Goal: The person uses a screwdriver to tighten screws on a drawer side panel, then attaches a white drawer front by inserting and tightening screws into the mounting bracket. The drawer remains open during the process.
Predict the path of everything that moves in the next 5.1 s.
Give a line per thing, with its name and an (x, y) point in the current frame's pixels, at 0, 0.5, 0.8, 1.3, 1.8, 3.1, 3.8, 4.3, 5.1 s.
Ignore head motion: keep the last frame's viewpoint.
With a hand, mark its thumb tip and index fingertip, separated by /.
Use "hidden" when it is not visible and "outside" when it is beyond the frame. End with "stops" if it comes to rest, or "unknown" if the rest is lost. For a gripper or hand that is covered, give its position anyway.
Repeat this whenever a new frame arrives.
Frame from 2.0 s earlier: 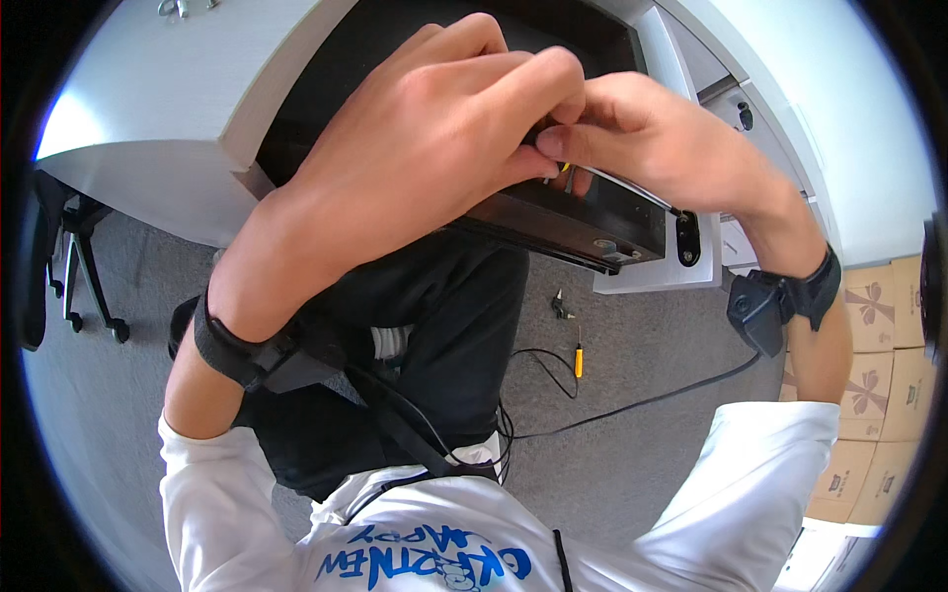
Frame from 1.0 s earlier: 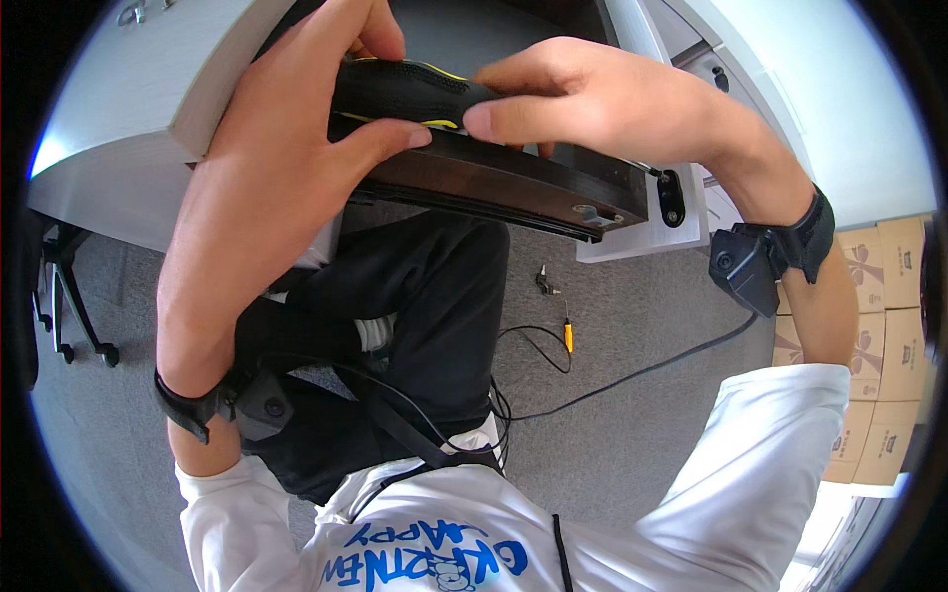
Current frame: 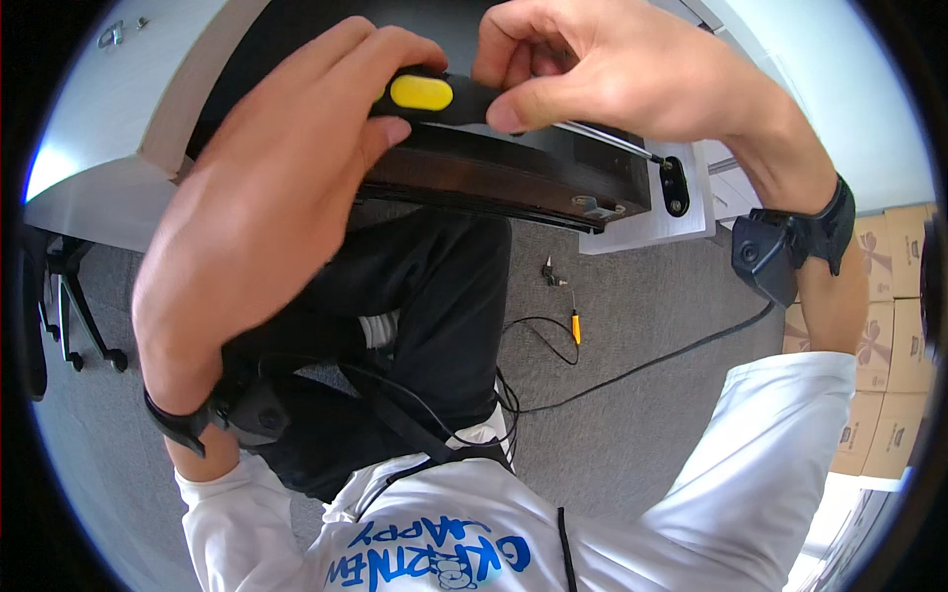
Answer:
black and yellow screwdriver: (521, 114) (519, 120) (513, 110) (514, 111) (516, 117) (511, 109) stops
left hand: (382, 117)/(430, 59) (362, 143)/(425, 84) (375, 116)/(429, 69) (383, 130)/(428, 82) (403, 78)/(398, 53) (360, 124)/(382, 50) (380, 107)/(388, 59) (375, 123)/(392, 43) (357, 125)/(394, 61)
right hand: (502, 126)/(505, 106) (515, 108)/(503, 123) (512, 93)/(502, 105) (503, 112)/(503, 114) (496, 154)/(507, 121) (471, 87)/(497, 106) (438, 85)/(501, 110) (470, 57)/(519, 117) (475, 99)/(490, 98)

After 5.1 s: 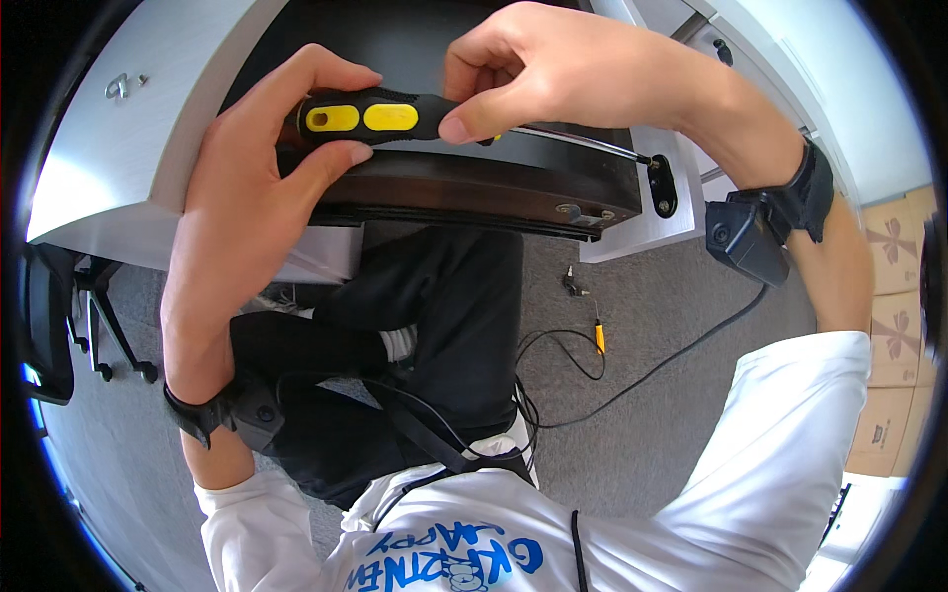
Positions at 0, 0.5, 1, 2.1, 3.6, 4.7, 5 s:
black and yellow screwdriver: (480, 126) (493, 132) (482, 132) (481, 129) (485, 132) (471, 120) (458, 119)
left hand: (342, 158)/(368, 95) (352, 168)/(366, 111) (331, 149)/(341, 101) (368, 124)/(385, 102) (365, 154)/(415, 107) (363, 145)/(412, 89) (353, 152)/(374, 105)
right hand: (439, 125)/(468, 118) (423, 123)/(469, 142) (437, 108)/(470, 131) (588, 59)/(586, 100) (578, 60)/(596, 114) (588, 58)/(599, 113) (586, 57)/(593, 112)

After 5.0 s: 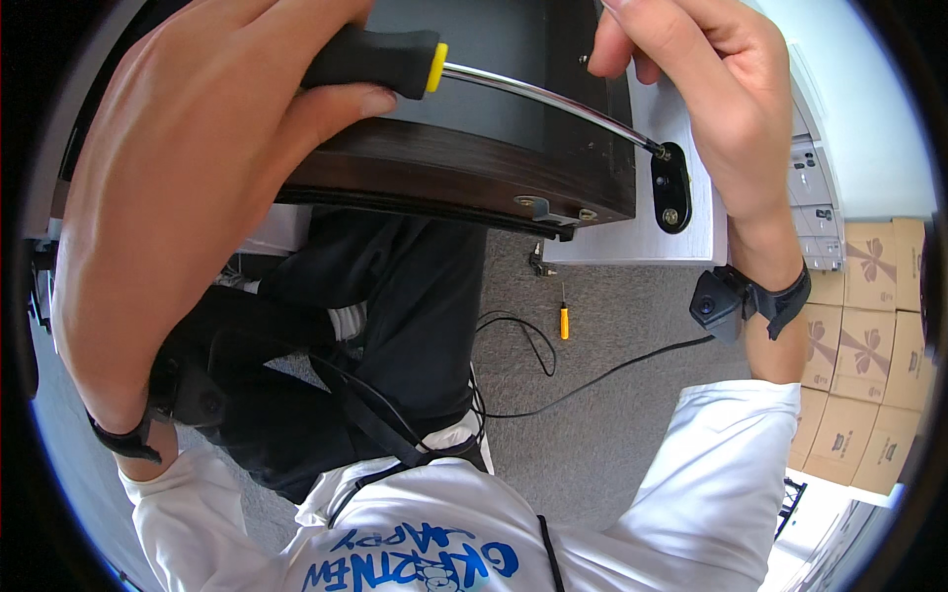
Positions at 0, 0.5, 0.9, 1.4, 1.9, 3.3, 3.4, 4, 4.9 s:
black and yellow screwdriver: (418, 65) (419, 75) (448, 46) (415, 60) (447, 76) (455, 76) (457, 74) (429, 70) (457, 76)
left hand: (279, 107)/(312, 47) (301, 118)/(332, 75) (258, 93)/(330, 30) (321, 91)/(358, 42) (337, 82)/(385, 48) (319, 111)/(305, 20) (325, 107)/(313, 17) (205, 43)/(207, 30) (247, 96)/(244, 20)
right hand: outside/(603, 70) outside/(604, 64) outside/(613, 71) outside/(596, 62) (551, 107)/(564, 116) (524, 61)/(517, 73) (523, 76)/(524, 84) (532, 125)/(525, 116) (542, 116)/(539, 120)

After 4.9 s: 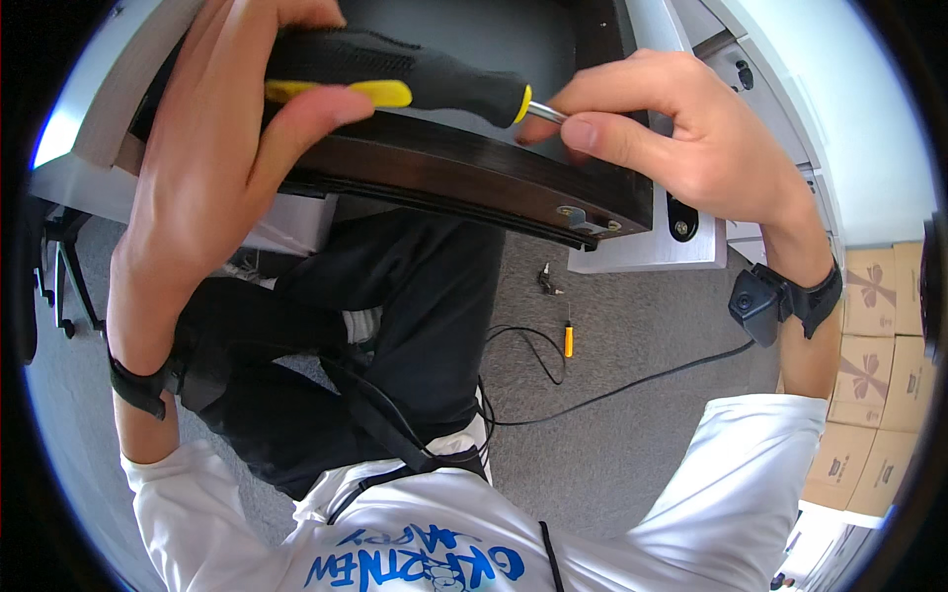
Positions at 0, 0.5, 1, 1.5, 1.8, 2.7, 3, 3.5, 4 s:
black and yellow screwdriver: (505, 99) (486, 88) (501, 103) (494, 89) (473, 89) (493, 105) (488, 97) (498, 102) (475, 92)
left hand: (316, 91)/(318, 20) (271, 79)/(286, 20) (312, 117)/(302, 42) (332, 79)/(323, 27) (310, 49)/(303, 6) (311, 110)/(318, 50) (301, 88)/(307, 59) (264, 145)/(290, 71) (290, 113)/(329, 59)
right hand: (573, 139)/(566, 142) (565, 125)/(567, 142) (682, 5)/(544, 37) (575, 122)/(583, 141) (559, 125)/(570, 140) (578, 101)/(577, 142) (583, 68)/(559, 133) outside/(533, 51) outside/(537, 52)

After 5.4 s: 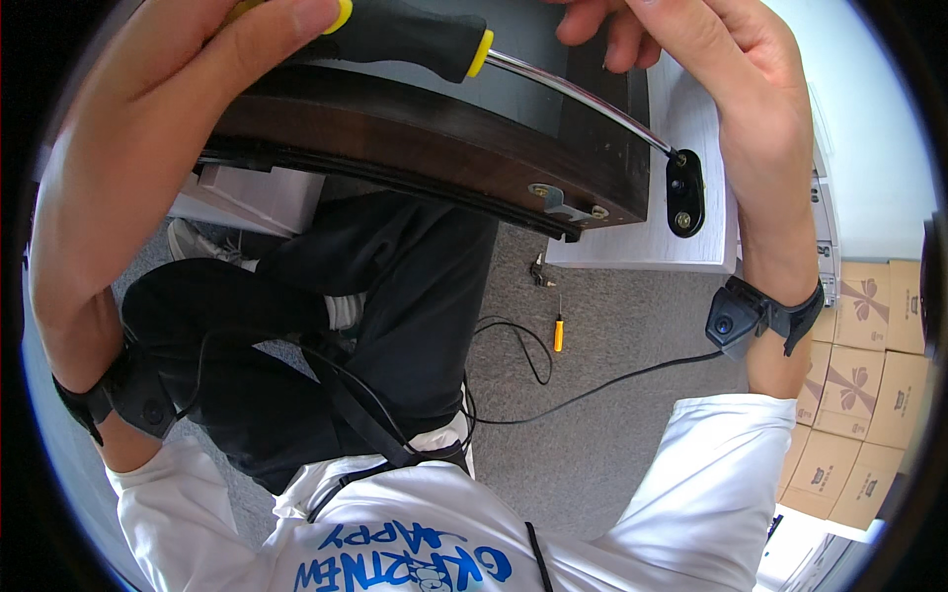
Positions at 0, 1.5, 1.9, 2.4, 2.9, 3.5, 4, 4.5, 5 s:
black and yellow screwdriver: (464, 49) (475, 55) (484, 71) (491, 71) (493, 58) (496, 69) (501, 81) (446, 119) (281, 359)
left hand: (274, 51)/(318, 24) (263, 103)/(317, 27) (262, 81)/(321, 16) (285, 88)/(352, 12) (307, 52)/(329, 8) (326, 71)/(373, 3) (332, 81)/(391, 0) (278, 156)/(302, 67) (245, 364)/(217, 318)
right hand: outside outside outside/(598, 10) outside/(612, 18) outside/(591, 24) outside/(610, 28) outside/(622, 20) outside/(631, 24) (786, 220)/(756, 131)

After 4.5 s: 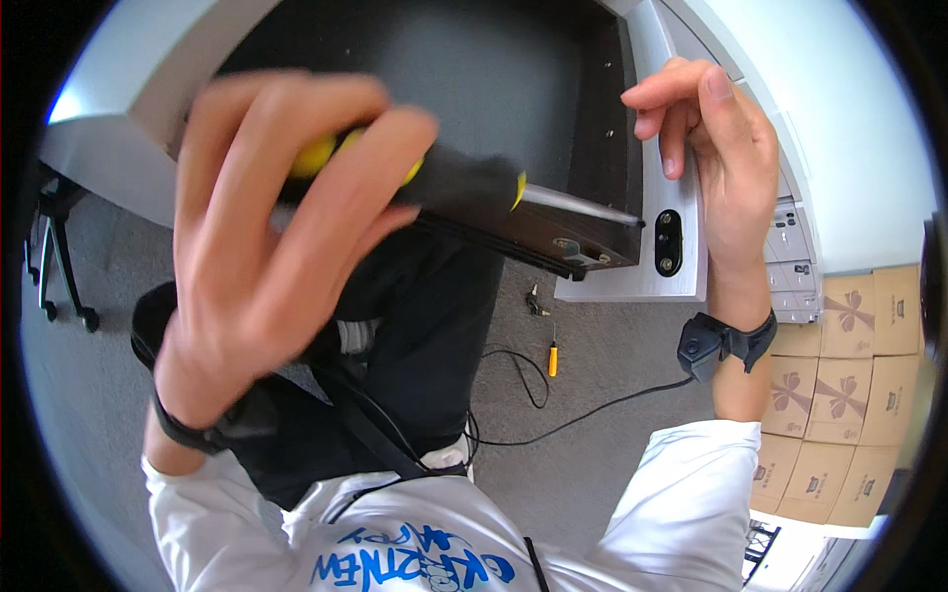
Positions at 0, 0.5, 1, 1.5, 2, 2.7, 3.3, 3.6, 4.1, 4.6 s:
black and yellow screwdriver: (499, 186) (328, 373) (370, 369) (305, 363) (227, 349) (224, 383) (203, 393) (174, 387) (186, 359) (308, 373)
left hand: (353, 199)/(395, 133) (288, 378)/(270, 334) (339, 375)/(314, 327) (297, 373)/(268, 311) (237, 379)/(203, 274) (196, 417)/(180, 326) (173, 416)/(157, 352) (150, 412)/(141, 350) (170, 384)/(166, 360) (277, 391)/(277, 360)
right hand: (721, 77)/(632, 109) (744, 253)/(726, 180) (597, 229)/(702, 198) (565, 228)/(700, 201) (541, 268)/(637, 232) (632, 241)/(634, 213) (665, 251)/(670, 195) (730, 252)/(713, 151) (348, 35)/outside unknown

